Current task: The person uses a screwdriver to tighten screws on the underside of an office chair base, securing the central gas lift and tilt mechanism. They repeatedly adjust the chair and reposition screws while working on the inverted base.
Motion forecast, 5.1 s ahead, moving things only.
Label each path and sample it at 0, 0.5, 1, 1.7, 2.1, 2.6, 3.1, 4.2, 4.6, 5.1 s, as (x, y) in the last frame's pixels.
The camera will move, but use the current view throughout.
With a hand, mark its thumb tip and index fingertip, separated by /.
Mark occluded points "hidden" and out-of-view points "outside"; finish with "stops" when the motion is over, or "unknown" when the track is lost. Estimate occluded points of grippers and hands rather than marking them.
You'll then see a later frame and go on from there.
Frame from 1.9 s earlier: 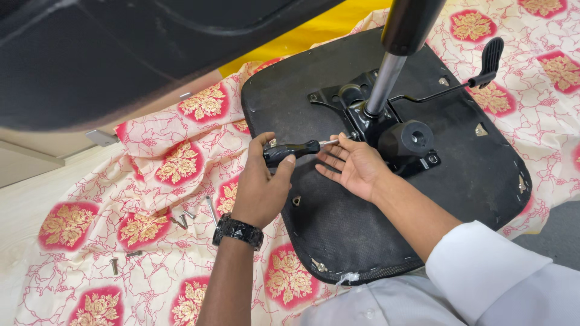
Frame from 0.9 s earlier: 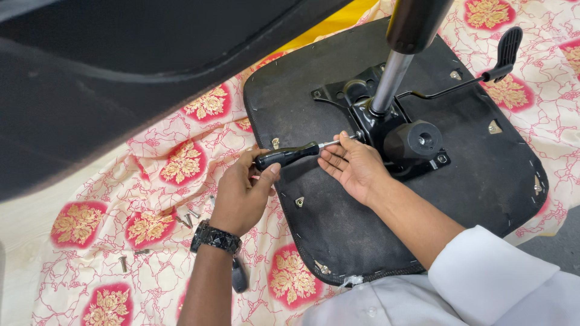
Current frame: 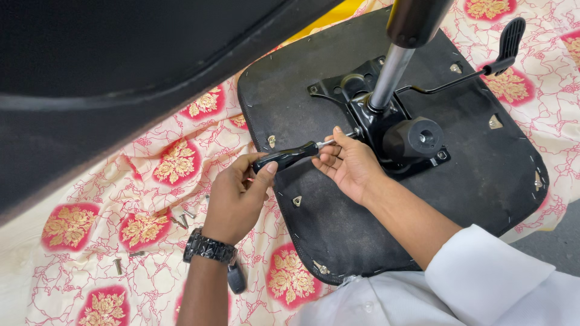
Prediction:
left hand: (272, 166)/(271, 167) (276, 171)/(268, 163) (273, 168)/(264, 160) (277, 173)/(264, 164) (273, 168)/(259, 161) (255, 158)/(268, 197) (259, 176)/(247, 148) (260, 163)/(258, 184) (273, 176)/(261, 174) (271, 171)/(266, 166)
right hand: (337, 128)/(329, 141) (338, 126)/(331, 142) (341, 126)/(332, 139) (345, 125)/(336, 138) (345, 127)/(334, 138) (344, 129)/(333, 135) (351, 126)/(336, 133) (351, 128)/(339, 134) (348, 128)/(338, 134) (336, 130)/(329, 140)

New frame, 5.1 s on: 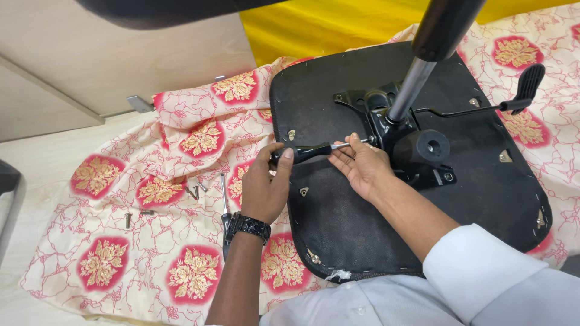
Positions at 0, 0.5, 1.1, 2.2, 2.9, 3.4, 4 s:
black-handled screwdriver: (312, 151) (315, 158) (322, 168) (326, 163) (327, 160) (328, 152) (325, 150)
left hand: (287, 152)/(283, 149) (293, 157)/(285, 177) (303, 170)/(300, 181) (310, 173)/(299, 176) (307, 158)/(302, 183) (305, 153)/(301, 144) (302, 152)/(295, 149)
right hand: (353, 133)/(345, 142) (353, 137)/(346, 146) (354, 145)/(346, 151) (361, 141)/(350, 149) (361, 139)/(354, 148) (367, 141)/(352, 145) (361, 139)/(351, 149)

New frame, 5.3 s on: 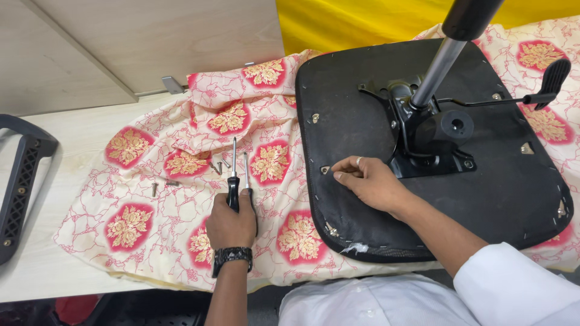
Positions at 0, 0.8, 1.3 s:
black-handled screwdriver: (233, 183) (224, 189) (224, 200)
left hand: (246, 192)/(237, 206) (245, 207)/(218, 198) (291, 237)/(281, 226)
right hand: (336, 176)/(333, 173) (354, 229)/(359, 219) (442, 215)/(443, 212)

